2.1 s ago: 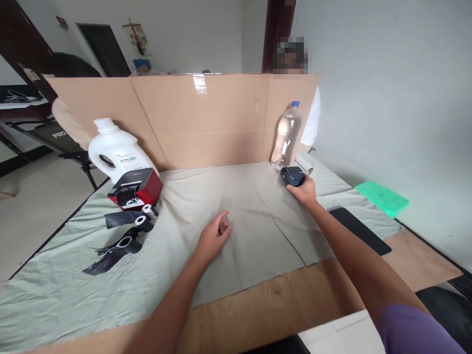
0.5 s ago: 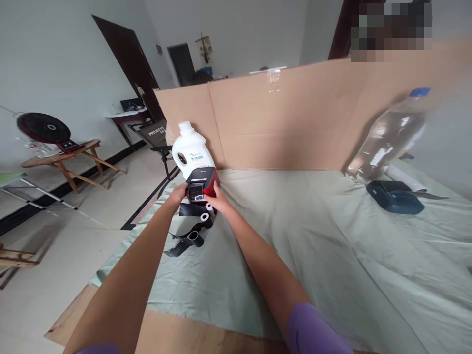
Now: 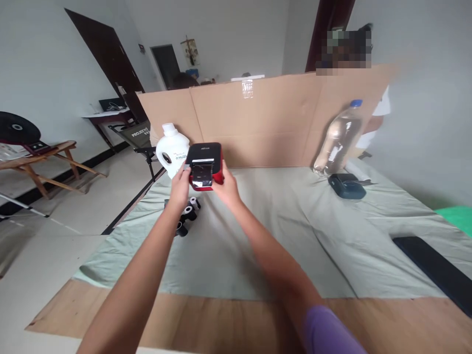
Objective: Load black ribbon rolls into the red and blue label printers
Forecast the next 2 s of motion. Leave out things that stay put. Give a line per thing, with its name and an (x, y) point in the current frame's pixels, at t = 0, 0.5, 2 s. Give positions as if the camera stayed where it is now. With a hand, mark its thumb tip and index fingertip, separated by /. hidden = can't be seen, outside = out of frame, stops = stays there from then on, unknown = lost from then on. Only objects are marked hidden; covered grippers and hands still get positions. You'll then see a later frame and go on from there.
red and black label printer: (204, 165) (268, 214) (265, 217)
left hand: (188, 168)/(190, 163) (252, 212)/(246, 197) (251, 217)/(250, 211)

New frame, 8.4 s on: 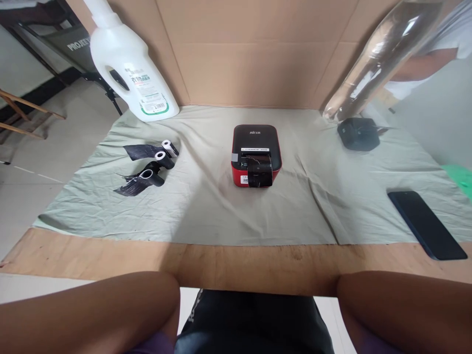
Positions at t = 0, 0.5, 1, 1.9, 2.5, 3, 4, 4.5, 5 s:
red and black label printer: (255, 154) (255, 154) (254, 156) (256, 157) (258, 162) (269, 158) (280, 152) (274, 151) (268, 150)
black ribbon roll: hidden hidden hidden hidden (254, 165) (253, 158) (166, 129) (175, 131) (175, 131)
black ribbon roll: (151, 177) (151, 177) (151, 177) (151, 177) (151, 177) (151, 177) (151, 177) (151, 177) (179, 163)

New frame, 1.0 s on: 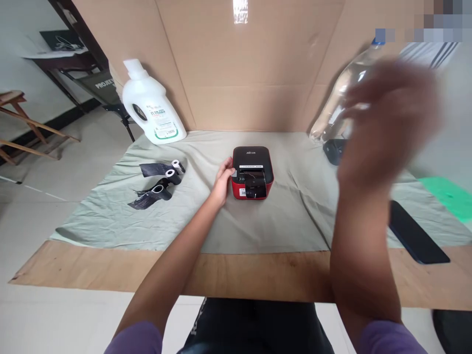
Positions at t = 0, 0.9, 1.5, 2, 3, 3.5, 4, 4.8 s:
red and black label printer: (251, 172) (254, 173) (256, 177) (265, 174) (275, 168) (269, 167) (264, 166) (256, 176)
black ribbon roll: hidden hidden (251, 179) (250, 174) (176, 151) (183, 152) stops
black ribbon roll: (162, 192) (162, 192) (162, 192) (162, 192) (162, 192) (162, 192) (188, 179) (252, 165)

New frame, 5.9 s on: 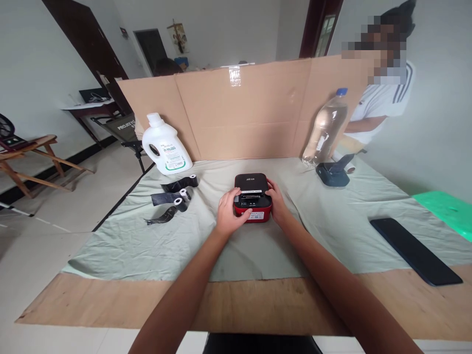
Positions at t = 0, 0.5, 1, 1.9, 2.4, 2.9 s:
black ribbon roll: (190, 182) (190, 182) (190, 182) (134, 196) (138, 213) (132, 220)
left hand: (248, 208)/(240, 189) (248, 208)/(242, 191) (238, 201)/(234, 185) (132, 189)/(134, 186) (135, 215)/(140, 199) unknown

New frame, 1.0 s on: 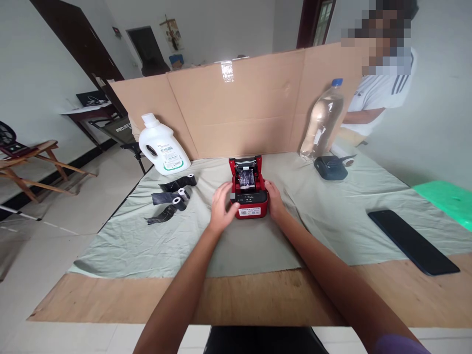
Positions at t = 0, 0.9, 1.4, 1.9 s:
black ribbon roll: (188, 181) (133, 197) (137, 214) (130, 220)
left hand: (235, 198)/(230, 182) (131, 190)/(133, 187) (135, 216)/(139, 200) unknown

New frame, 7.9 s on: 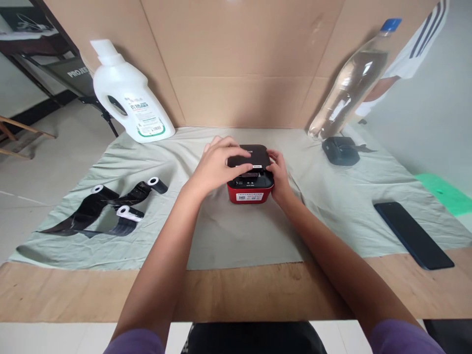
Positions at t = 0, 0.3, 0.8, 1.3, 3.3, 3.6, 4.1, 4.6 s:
red and black label printer: (249, 177) (249, 174) (250, 174) (250, 176) (151, 143) (149, 146) stops
dark blue label printer: (341, 150) (341, 150) (341, 150) (341, 150) (341, 150) (341, 150) (340, 143) (259, 164)
left hand: (244, 162)/(248, 156) (233, 168)/(235, 144) (234, 171)/(230, 145) (235, 171)/(228, 144) (117, 132)/(121, 131) (203, 175)/(205, 168) (226, 200)/(229, 188) (225, 202)/(227, 193)

